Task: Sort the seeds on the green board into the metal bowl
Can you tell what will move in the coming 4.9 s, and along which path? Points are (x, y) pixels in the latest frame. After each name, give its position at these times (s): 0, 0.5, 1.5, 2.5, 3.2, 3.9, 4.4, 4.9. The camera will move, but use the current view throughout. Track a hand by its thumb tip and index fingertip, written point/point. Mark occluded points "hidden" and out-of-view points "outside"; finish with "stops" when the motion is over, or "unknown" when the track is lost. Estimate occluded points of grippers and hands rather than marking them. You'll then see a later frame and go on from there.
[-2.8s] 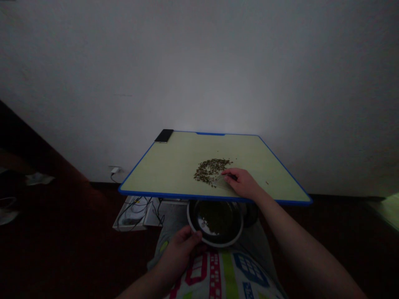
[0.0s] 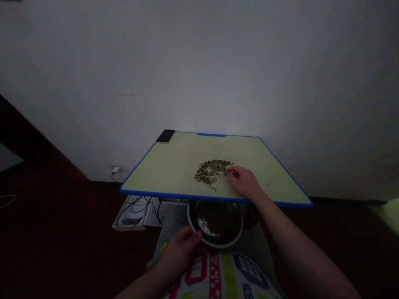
right hand: (230, 173)/(226, 172) (230, 176)/(225, 172) (230, 175)/(225, 173) (229, 176)/(225, 174) (228, 176)/(223, 174) (226, 178)/(221, 175) stops

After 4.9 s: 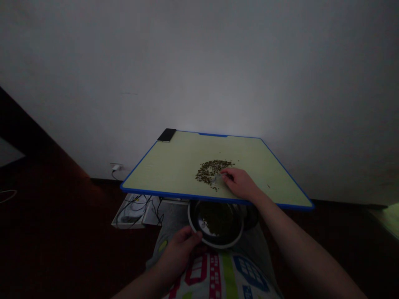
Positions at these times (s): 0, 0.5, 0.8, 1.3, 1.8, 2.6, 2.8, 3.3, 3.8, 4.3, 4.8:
metal bowl with green beans: (216, 222) (216, 222) (216, 221) (216, 221) (215, 220) (214, 221) (215, 221) (217, 222) (213, 214) (193, 212) (185, 209)
small clear plastic scraper: (218, 178) (216, 178) (215, 179) (213, 179) (211, 185) (210, 191) (213, 192) (225, 173) (230, 169) stops
left hand: (205, 233)/(206, 233) (205, 233)/(206, 232) (206, 233)/(206, 233) (205, 233)/(205, 233) (205, 233)/(205, 233) (205, 233)/(205, 233) (205, 233)/(205, 233) (206, 232)/(205, 233) (198, 228)/(196, 228) (177, 226)/(174, 224) (168, 218)/(167, 218)
right hand: (224, 177)/(219, 174) (223, 178)/(218, 175) (222, 179)/(217, 176) (217, 179)/(212, 176) (215, 182)/(209, 180) (215, 188)/(209, 186) (219, 188)/(212, 186) (229, 173)/(225, 170) (234, 168)/(231, 166) stops

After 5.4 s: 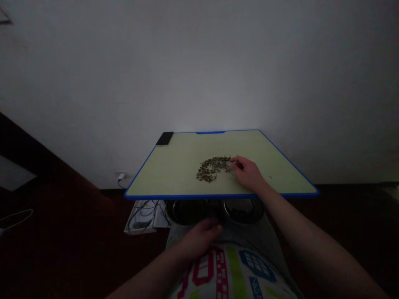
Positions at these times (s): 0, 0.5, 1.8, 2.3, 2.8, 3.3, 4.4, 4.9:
metal bowl with pale grains: (243, 209) (242, 210) (227, 213) (231, 216) stops
left hand: (218, 226)/(217, 223) (232, 210)/(233, 209) (209, 233)/(207, 224) (206, 235)/(199, 216) stops

